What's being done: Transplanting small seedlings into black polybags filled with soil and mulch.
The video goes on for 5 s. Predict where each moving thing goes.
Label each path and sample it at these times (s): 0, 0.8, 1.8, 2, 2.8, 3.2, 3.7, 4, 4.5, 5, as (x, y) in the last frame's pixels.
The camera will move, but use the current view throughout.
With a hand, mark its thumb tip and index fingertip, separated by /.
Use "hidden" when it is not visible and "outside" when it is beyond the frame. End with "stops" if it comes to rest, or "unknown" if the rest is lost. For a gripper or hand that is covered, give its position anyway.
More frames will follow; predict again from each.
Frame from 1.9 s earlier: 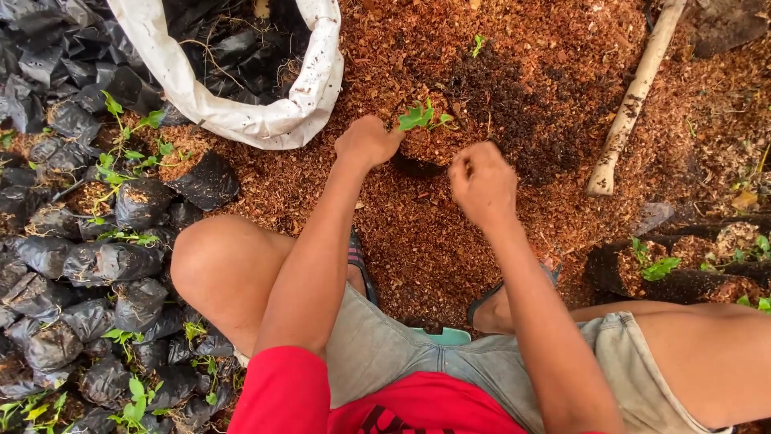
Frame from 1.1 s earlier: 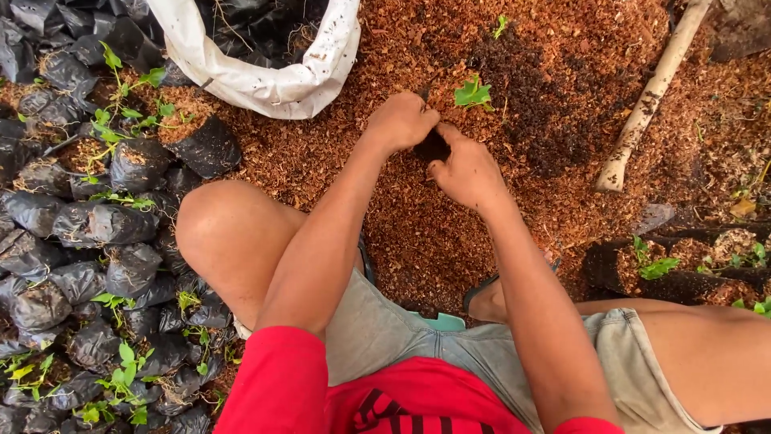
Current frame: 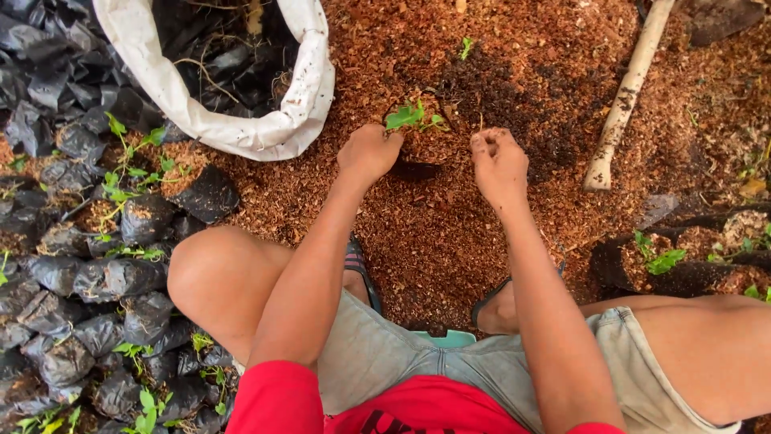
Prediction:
black polybag with soil and seedling: (424, 142) (408, 136) (412, 141) (414, 121) (415, 115) (411, 116) (412, 117) (417, 115) stops
left hand: (390, 132)/(384, 150) (407, 165)/(415, 160) (427, 169)/(430, 163) (387, 155)/(391, 149) (389, 153)/(405, 145) (400, 156)/(411, 151) (395, 154)/(409, 149) (422, 152)/(421, 147) (394, 136)/(389, 128) (406, 162)/(409, 143)
right hand: (475, 139)/(473, 136) (451, 149)/(439, 156) (416, 99)/(409, 99) (454, 96)/(451, 97) (451, 142)/(437, 131) (444, 141)/(431, 128) (443, 151)/(431, 148) (469, 85)/(457, 83) (468, 91)/(464, 103) (461, 124)/(445, 117)

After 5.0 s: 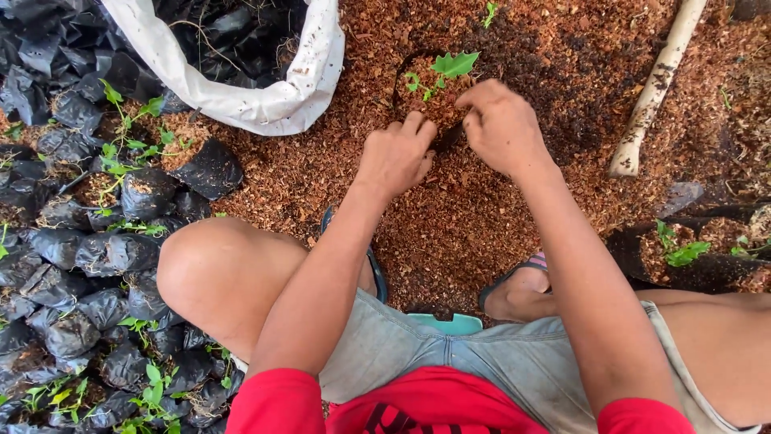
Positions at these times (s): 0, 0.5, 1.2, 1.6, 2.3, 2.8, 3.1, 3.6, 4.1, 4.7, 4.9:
black polybag with soil and seedling: (435, 96) (434, 94) (427, 102) (427, 103) (436, 106) (428, 114) (423, 116) (429, 106) (424, 104) (420, 114) (421, 116)
left hand: (418, 150)/(422, 131) (411, 140)/(429, 135) (401, 116)/(404, 64) (418, 104)/(421, 79) (414, 120)/(408, 100) (424, 113)/(417, 98) (420, 112)/(416, 102) (415, 94)/(414, 93) (418, 92)/(411, 97) (416, 100)/(408, 103) (419, 104)/(404, 109)
right hand: (482, 113)/(464, 104) (459, 145)/(453, 148) (435, 88)/(436, 64) (431, 140)/(429, 127) (497, 154)/(499, 148) (477, 244)/(502, 211) (490, 242)/(495, 231) (442, 116)/(444, 91) (415, 152)/(430, 118) (422, 125)/(432, 87) (406, 170)/(426, 131)

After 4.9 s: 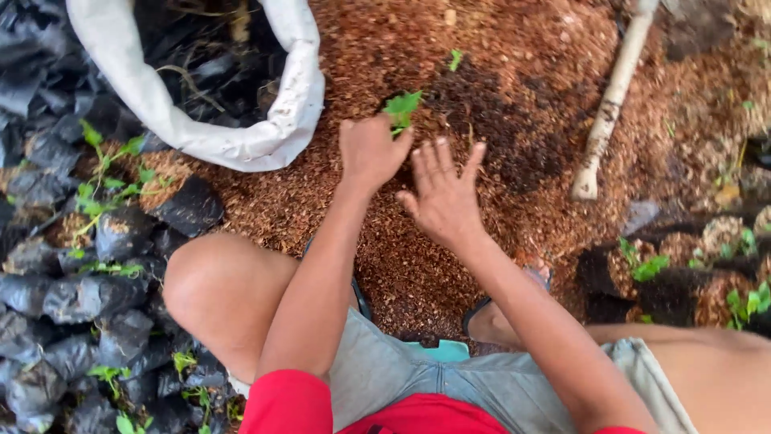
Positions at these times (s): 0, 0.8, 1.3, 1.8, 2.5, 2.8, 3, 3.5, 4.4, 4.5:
black polybag with soil and seedling: (412, 142) (436, 139) (416, 138) (429, 143) (428, 147) (430, 148) (430, 150) (438, 148) (418, 151) (419, 151)
left hand: (410, 132)/(396, 136) (409, 140)/(400, 152) (374, 133)/(363, 114) (432, 140)/(420, 125) (417, 135)/(412, 131) (420, 136)/(411, 132) (419, 137)/(414, 132) (428, 136)/(424, 135) (409, 134)/(410, 142) (410, 133)/(410, 143)
right hand: (400, 192)/(418, 156) (494, 105)/(459, 111) (461, 158)/(459, 158) (462, 216)/(461, 196) (536, 232)/(535, 240) (538, 253)/(543, 261) (523, 240)/(529, 245) (518, 241)/(520, 251) (490, 233)/(489, 223) (492, 220)/(487, 210)

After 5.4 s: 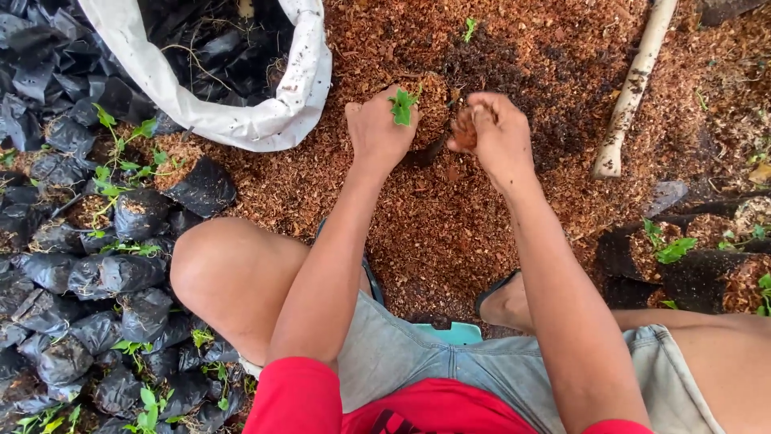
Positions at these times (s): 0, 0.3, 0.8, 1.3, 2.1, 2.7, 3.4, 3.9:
left hand: (405, 110)/(404, 118) (408, 112)/(405, 117) (407, 113)/(402, 121) (412, 126)/(408, 128) (415, 124)/(416, 121) (417, 129)/(420, 124) (409, 122)/(410, 120) (401, 117)/(400, 120)
right hand: (482, 109)/(467, 100) (468, 94)/(461, 76) (430, 140)/(448, 99) (432, 126)/(424, 99) (488, 175)/(488, 163) (510, 194)/(509, 179) (471, 211)/(469, 199) (419, 139)/(424, 110)

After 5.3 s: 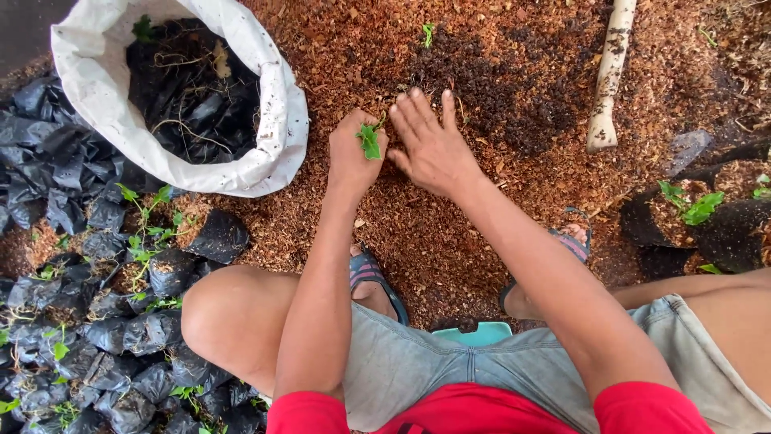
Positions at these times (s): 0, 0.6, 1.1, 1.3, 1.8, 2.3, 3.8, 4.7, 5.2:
black polybag with soil and seedling: (387, 137) (390, 139) (387, 140) (388, 141) (385, 146) (388, 145) (396, 152) (376, 152) (388, 176)
left hand: (374, 134)/(375, 134) (376, 130)/(373, 126) (382, 164)/(322, 144) (391, 160)/(343, 152) (381, 146)/(364, 110) (388, 147)/(371, 134) (395, 156)/(381, 143) (374, 165)/(358, 114) (384, 185)/(378, 144)
right hand: (389, 149)/(393, 111) (409, 173)/(401, 134) (430, 89)/(414, 85) (430, 91)/(408, 95) (434, 148)/(420, 150) (435, 210)/(437, 191) (410, 142)/(402, 117) (378, 157)/(364, 122) (397, 189)/(396, 154)

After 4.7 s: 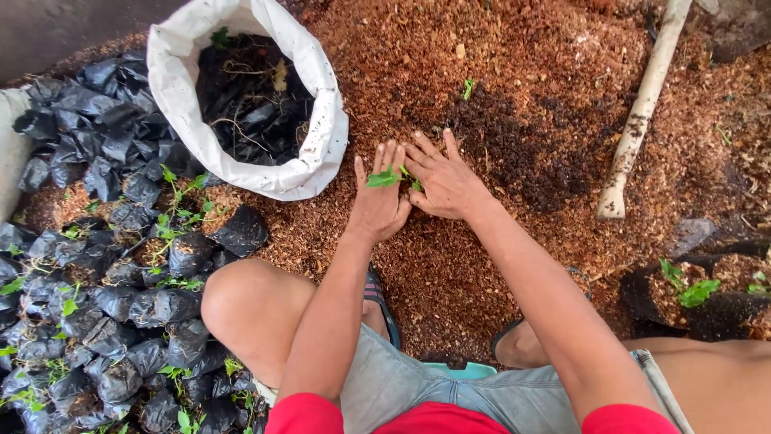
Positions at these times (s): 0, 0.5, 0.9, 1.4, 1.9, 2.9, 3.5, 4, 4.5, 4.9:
black polybag with soil and seedling: (410, 183) (417, 207) (418, 206) (406, 217) (400, 208) (410, 203) (421, 217) (422, 213) (425, 209) (423, 196)
left hand: (406, 195)/(401, 148) (412, 214)/(413, 177) (409, 209)/(415, 178) (389, 217)/(384, 177) (384, 217)/(369, 190) (401, 216)/(390, 168) (422, 214)/(414, 170) (421, 201)/(418, 182) (421, 198)/(413, 165) (401, 193)/(383, 151)
right hand: (411, 189)/(404, 155) (423, 220)/(427, 189) (427, 209)/(419, 183) (421, 250)/(422, 218) (394, 222)/(379, 195) (410, 214)/(404, 175) (431, 233)/(432, 198) (432, 216)/(430, 187) (430, 216)/(430, 185) (453, 198)/(461, 198)

